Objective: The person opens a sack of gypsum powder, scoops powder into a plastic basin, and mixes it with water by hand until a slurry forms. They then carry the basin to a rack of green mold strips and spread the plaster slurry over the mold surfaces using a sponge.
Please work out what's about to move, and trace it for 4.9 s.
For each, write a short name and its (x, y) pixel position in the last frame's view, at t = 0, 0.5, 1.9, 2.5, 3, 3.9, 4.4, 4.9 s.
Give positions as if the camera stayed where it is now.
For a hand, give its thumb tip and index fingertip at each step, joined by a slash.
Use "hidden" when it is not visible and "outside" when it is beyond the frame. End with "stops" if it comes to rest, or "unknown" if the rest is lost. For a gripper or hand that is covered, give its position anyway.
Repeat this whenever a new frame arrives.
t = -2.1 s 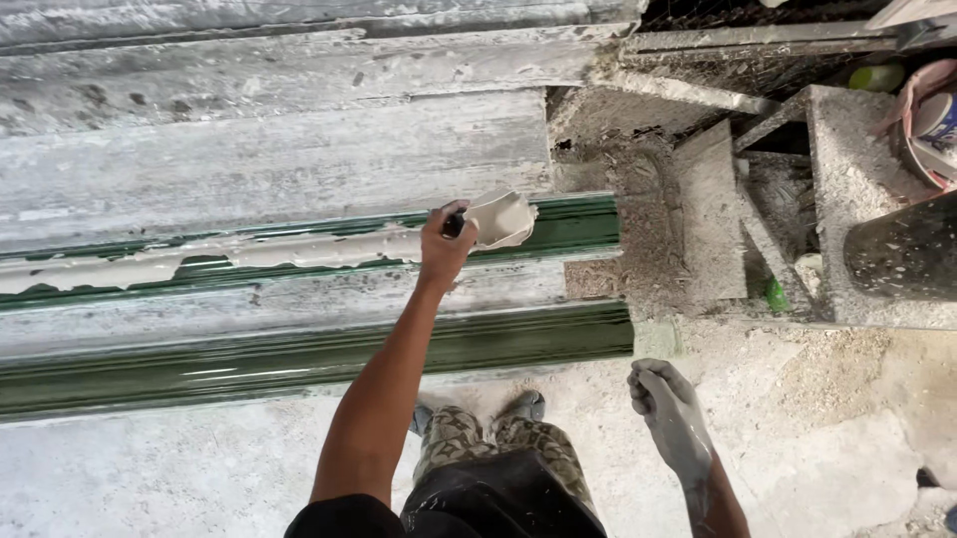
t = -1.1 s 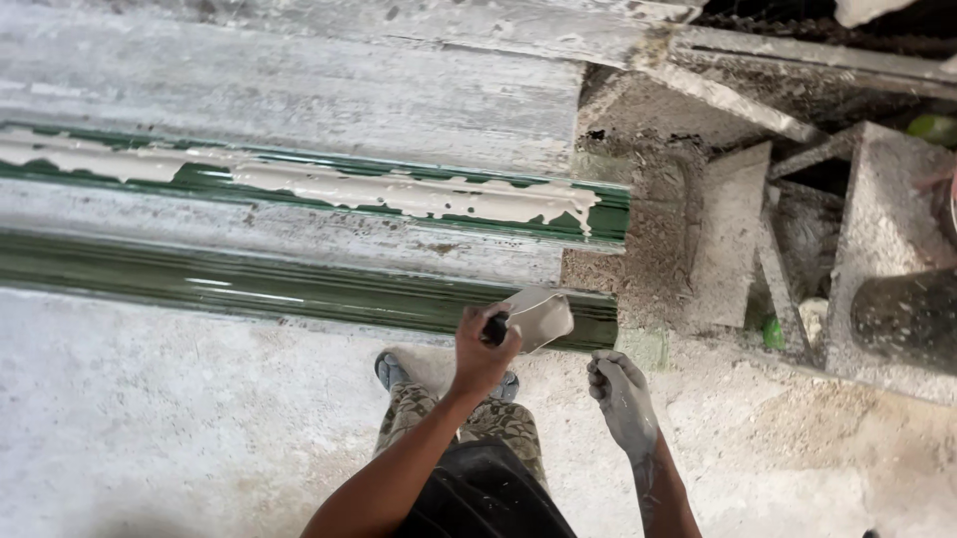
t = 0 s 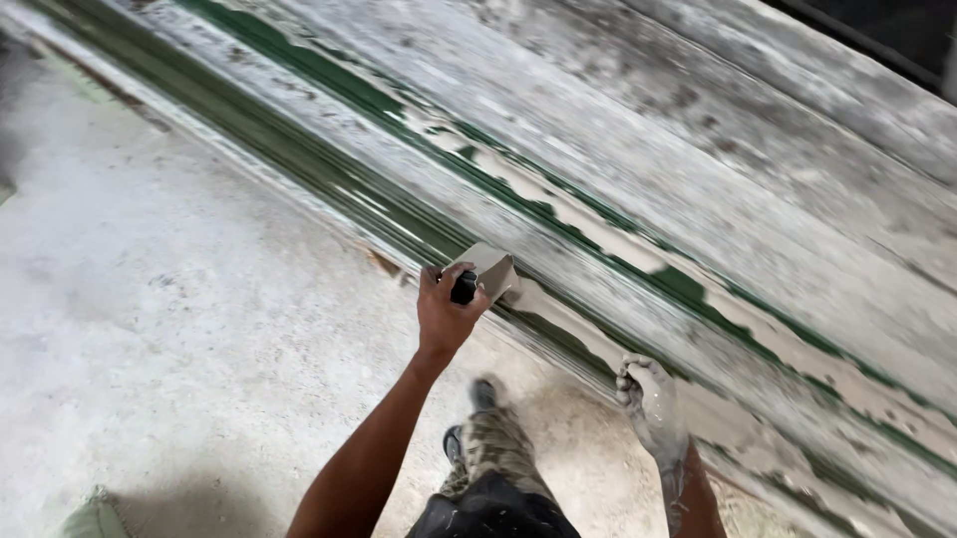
gray scoop with black handle: (483, 275) (241, 126) outside outside outside outside outside hidden
left hand: (480, 291)/(468, 266) (277, 168)/(257, 142) (14, 5)/outside outside outside outside (280, 29)/(226, 22) (479, 146)/(423, 136)
right hand: (633, 367)/(631, 361) (443, 223)/(438, 221) (271, 73)/(269, 72) (222, 4)/(221, 9) outside outside (218, 10)/outside (441, 144)/(424, 124)

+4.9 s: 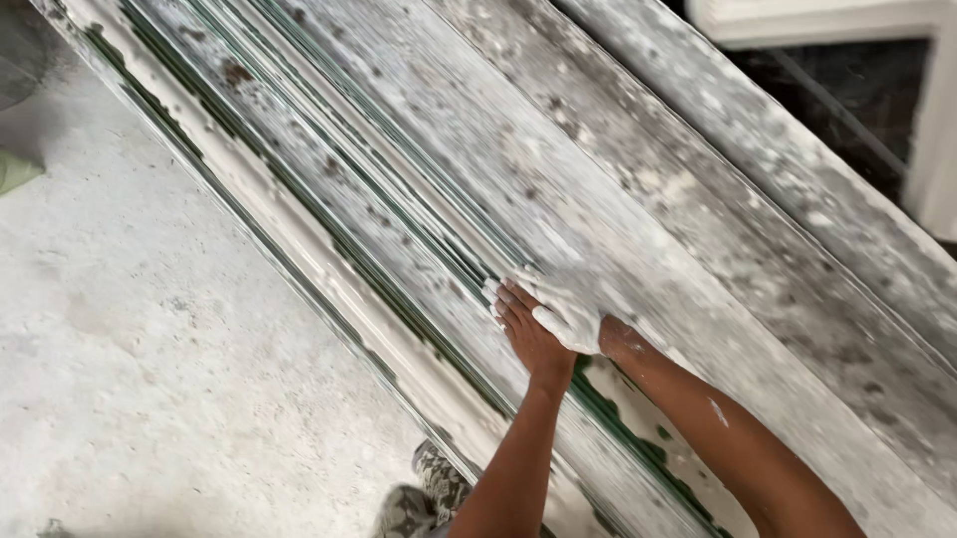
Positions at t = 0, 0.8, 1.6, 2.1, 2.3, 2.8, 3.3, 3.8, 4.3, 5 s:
left hand: (570, 305)/(510, 281) outside outside outside outside outside (341, 476)/(373, 444) (249, 272)/(268, 267) (97, 87)/(112, 72) (195, 57)/(141, 32)
right hand: (534, 312)/(518, 276) outside outside outside outside (700, 469)/(711, 427) (507, 268)/(514, 224) (353, 113)/(359, 68) outside (143, 40)/(151, 24)

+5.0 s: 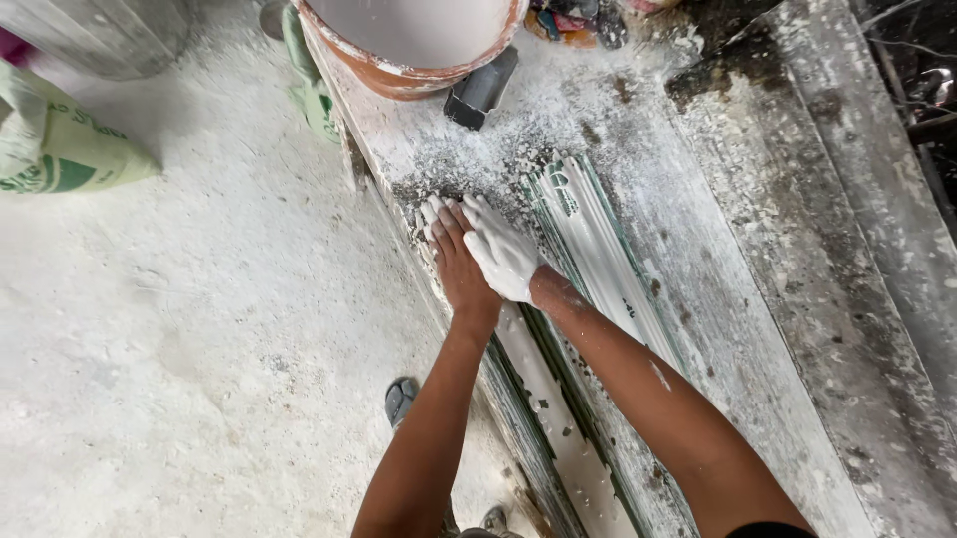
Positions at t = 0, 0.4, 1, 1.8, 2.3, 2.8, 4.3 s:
left hand: (498, 248)/(455, 208) (550, 358)/(514, 327) outside outside outside outside outside
right hand: (473, 240)/(470, 205) (534, 367)/(527, 327) outside outside outside outside outside

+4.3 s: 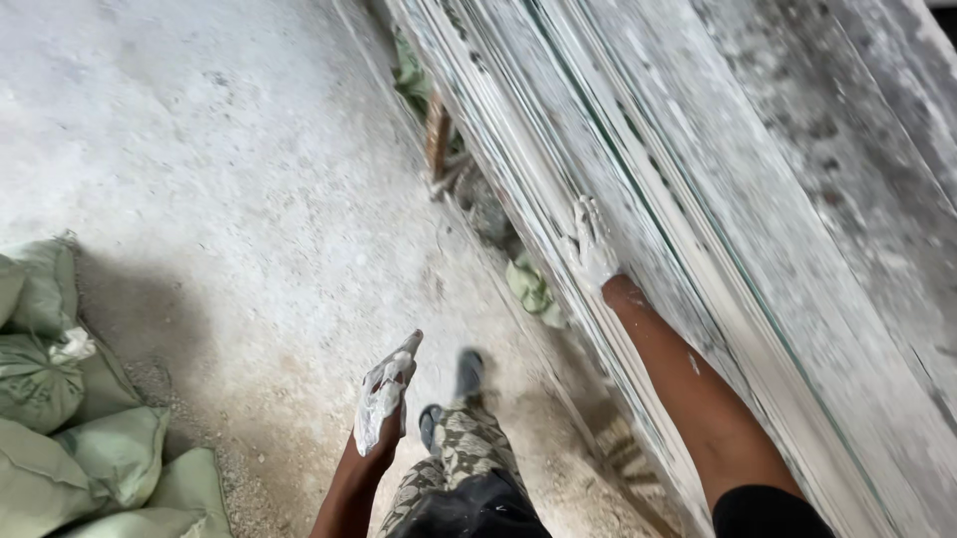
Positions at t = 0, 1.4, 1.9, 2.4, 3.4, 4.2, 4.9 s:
left hand: (401, 359)/(417, 336) outside outside outside outside outside outside
right hand: (565, 239)/(579, 199) outside outside outside outside outside outside

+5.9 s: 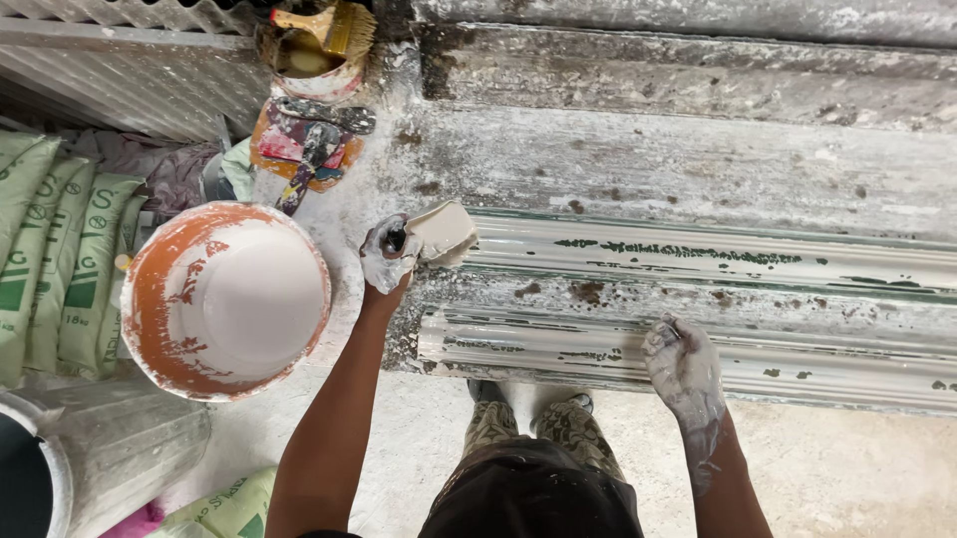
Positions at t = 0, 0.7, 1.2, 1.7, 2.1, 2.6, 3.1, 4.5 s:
gray scoop with black handle: (435, 235) (662, 238) (945, 254) outside outside outside outside outside
left hand: (416, 239)/(403, 219) (634, 231)/(627, 214) (911, 241)/(915, 223) outside outside outside outside outside
right hand: (679, 320)/(672, 321) (856, 384)/(850, 384) outside outside outside outside outside outside

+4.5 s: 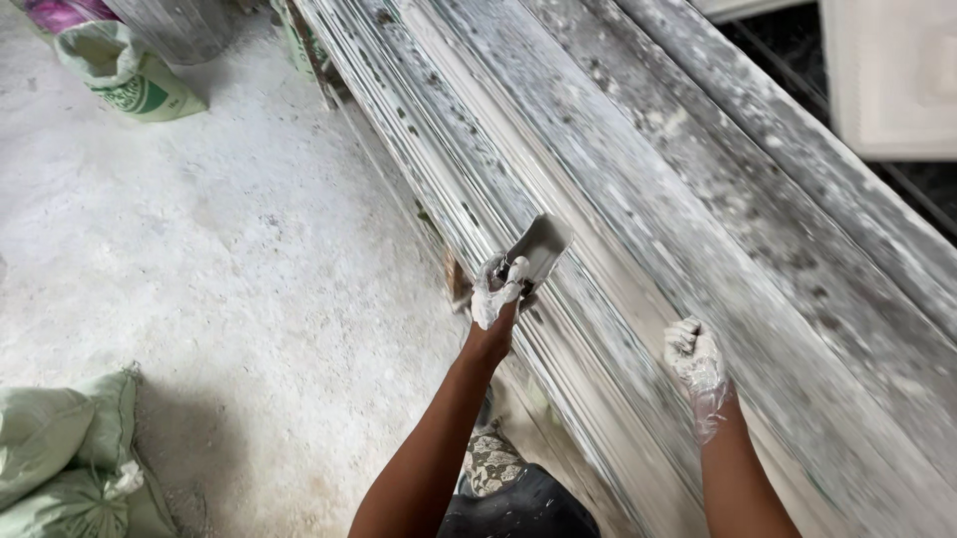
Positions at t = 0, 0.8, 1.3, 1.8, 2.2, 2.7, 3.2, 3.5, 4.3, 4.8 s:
gray scoop with black handle: (532, 254) (384, 37) (399, 4) outside outside outside outside outside outside outside
left hand: (517, 277)/(507, 254) (374, 42)/(364, 37) outside/(394, 1) outside outside outside outside outside outside outside
right hand: (687, 314)/(698, 325) (499, 60)/(490, 86) (482, 52)/(467, 66) (499, 77)/(485, 92) (487, 66)/(473, 78) (399, 18)/(384, 23) (404, 62)/(386, 65) (400, 76)/(382, 79) (366, 105)/(345, 107) (357, 101)/(335, 101)

